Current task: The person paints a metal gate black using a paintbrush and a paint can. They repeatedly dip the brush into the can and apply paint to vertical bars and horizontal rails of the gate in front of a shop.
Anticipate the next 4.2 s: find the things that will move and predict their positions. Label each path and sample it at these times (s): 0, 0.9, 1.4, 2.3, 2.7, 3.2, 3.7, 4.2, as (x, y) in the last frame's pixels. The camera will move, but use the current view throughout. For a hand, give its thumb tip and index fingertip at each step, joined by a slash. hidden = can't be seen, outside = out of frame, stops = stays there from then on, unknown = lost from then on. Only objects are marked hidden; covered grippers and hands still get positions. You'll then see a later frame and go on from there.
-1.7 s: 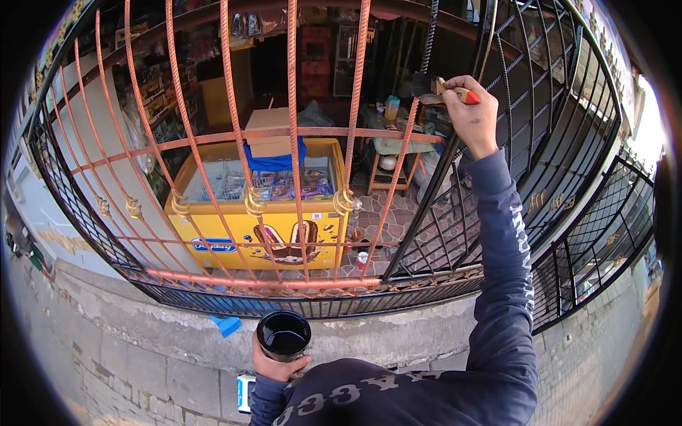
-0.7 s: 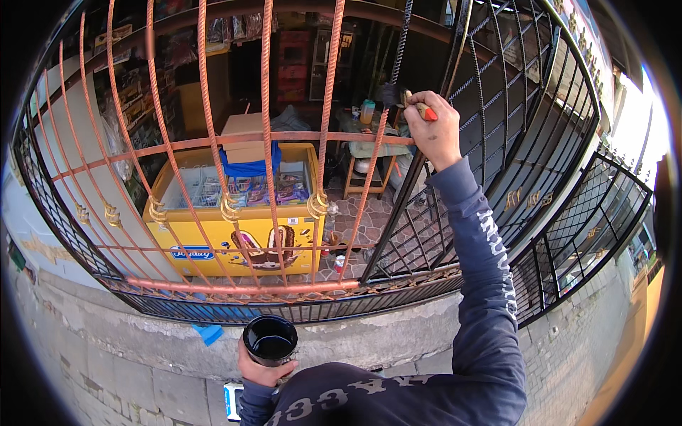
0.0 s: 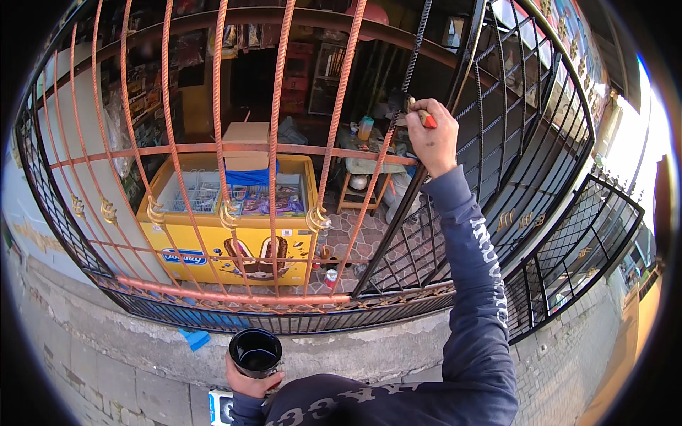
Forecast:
red-tipped wooden paintbrush: (413, 109) (403, 123) (398, 138) (417, 134) (402, 147) (404, 151) (408, 158) (400, 157)
right hand: (413, 111)/(415, 106) (402, 126)/(407, 120) (397, 145)/(399, 140) (414, 140)/(417, 134) (400, 156)/(403, 151) (403, 157)/(405, 151) (407, 165)/(409, 160) (395, 166)/(400, 160)

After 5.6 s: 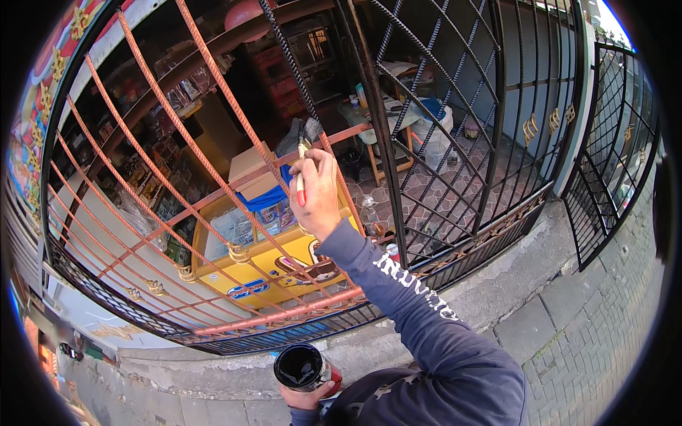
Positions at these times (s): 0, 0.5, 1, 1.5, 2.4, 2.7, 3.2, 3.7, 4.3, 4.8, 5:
red-tipped wooden paintbrush: (303, 160) (295, 162) (319, 156) (326, 151) (319, 167) (325, 179) (396, 260) (360, 300) (276, 347) (258, 343) (264, 347)
open can of black paint: (304, 371) (306, 384) (308, 379) (311, 379) (319, 374) (321, 371) (325, 332) (313, 329) (280, 347) (271, 352) (270, 354)
left hand: (334, 383)/(296, 359) (338, 393)/(296, 374) (340, 389)/(300, 370) (343, 389)/(303, 367) (351, 382)/(313, 364) (355, 381)/(309, 361) (353, 352)/(309, 321) (330, 346)/(283, 315) (295, 353)/(253, 332) (286, 359)/(243, 342) (285, 362)/(242, 344)
right hand: (293, 180)/(294, 166) (285, 187)/(285, 174) (310, 171)/(313, 162) (311, 176)/(314, 165) (319, 184)/(320, 176) (325, 194)/(326, 188) (414, 254)/(416, 244) (372, 300)/(386, 282) (278, 355)/(272, 344) (260, 351)/(254, 340) (267, 355)/(262, 342)

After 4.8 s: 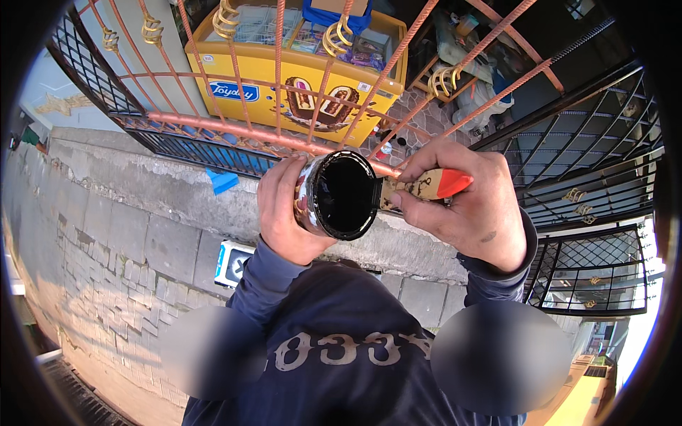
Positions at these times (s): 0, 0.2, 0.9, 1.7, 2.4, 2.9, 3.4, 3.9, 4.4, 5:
red-tipped wooden paintbrush: (410, 189) (393, 195) (399, 190) (397, 208) (404, 180) (396, 180) (400, 186) (395, 218) (482, 172) (556, 103)
open can of black paint: (338, 196) (332, 198) (327, 198) (324, 196) (319, 196) (328, 190) (327, 187) (325, 190) (323, 195) (328, 231)
left hand: (344, 214)/(303, 158) (338, 217)/(297, 160) (330, 222)/(292, 166) (329, 224)/(292, 164) (328, 222)/(289, 165) (332, 217)/(295, 160) (336, 215)/(298, 154) (333, 218)/(298, 158) (343, 232)/(301, 166) (354, 265)/(318, 205)
right hand: (400, 201)/(410, 179) (386, 209)/(398, 186) (390, 202)/(402, 182) (419, 226)/(416, 219) (401, 174)/(419, 170) (389, 164)/(413, 163) (398, 194)/(411, 184) (408, 238)/(409, 228) (496, 179)/(490, 172) (554, 109)/(557, 105)

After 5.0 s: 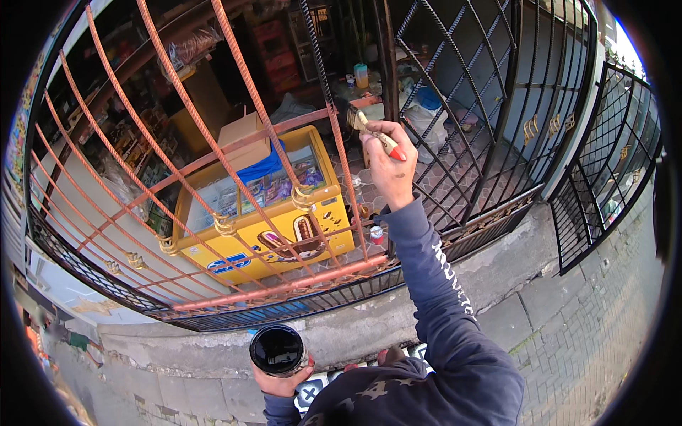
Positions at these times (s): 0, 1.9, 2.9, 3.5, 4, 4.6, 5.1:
red-tipped wooden paintbrush: (367, 128) (357, 157) (354, 162) (366, 172) (365, 180) (365, 162) (359, 184)
open can of black paint: (279, 354) (296, 364) (298, 357) (303, 354) (306, 351) stops
left hand: (312, 368)/(265, 340) (330, 381)/(287, 352) (334, 374)/(290, 343) (338, 371)/(301, 342) (339, 370)/(301, 339) (341, 372)/(303, 340) (343, 370)/(307, 339)
right hand: (369, 135)/(370, 126) (363, 162)/(361, 156) (360, 171)/(360, 164) (363, 178)/(366, 172) (364, 187)/(365, 181) (368, 166)/(367, 160) (367, 188)/(366, 183)

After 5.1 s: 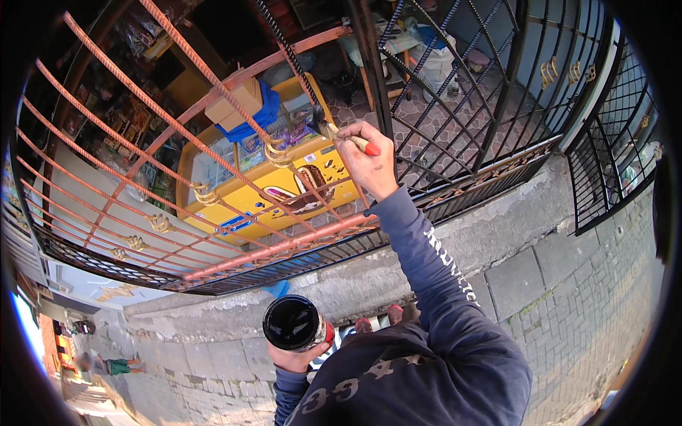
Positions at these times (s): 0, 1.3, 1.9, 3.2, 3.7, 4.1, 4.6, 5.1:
red-tipped wooden paintbrush: (339, 133) (360, 133) (338, 129) (347, 136) (340, 137) (334, 150) (322, 141) (317, 136)
open can of black paint: (295, 325) (294, 323) (295, 328) (297, 334) (298, 332) (302, 324) (287, 319) (273, 319)
left hand: (331, 346)/(293, 311) (328, 344)/(288, 309) (330, 347)/(291, 315) (331, 351)/(289, 321) (332, 347)/(291, 319) (333, 344)/(296, 313) (311, 340)/(280, 309) (294, 343)/(268, 308)
right hand: (348, 137)/(347, 131) (351, 146)/(352, 138) (348, 142)/(346, 136) (345, 151)/(344, 144) (341, 152)/(338, 146) (344, 157)/(338, 152) (332, 151)/(323, 146) (322, 144)/(316, 135)

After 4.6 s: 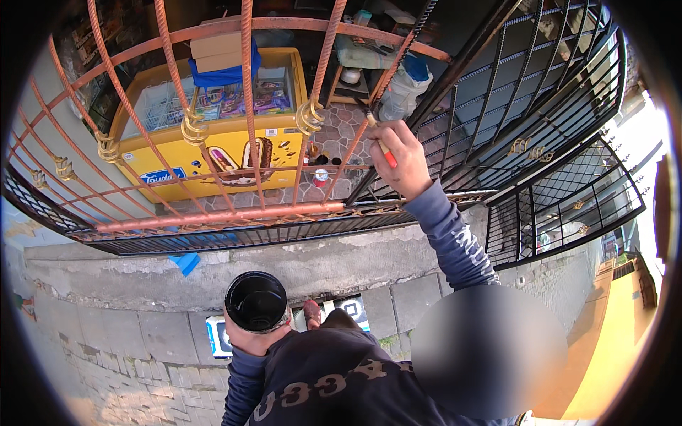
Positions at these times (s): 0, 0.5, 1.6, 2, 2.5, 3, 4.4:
red-tipped wooden paintbrush: (376, 129) (375, 122) (379, 121) (377, 107) (383, 100) (388, 89) (385, 97)
open can of black paint: (257, 304) (241, 303) (222, 310) (216, 312) (210, 309) stops
left hand: (288, 329)/(246, 291) (269, 332)/(233, 288) unknown
right hand: (379, 141)/(377, 134) (376, 131)/(376, 121) (376, 156)/(369, 144) (381, 147)/(381, 138) (380, 138)/(381, 130) (380, 126)/(383, 118) (388, 109)/(391, 101)

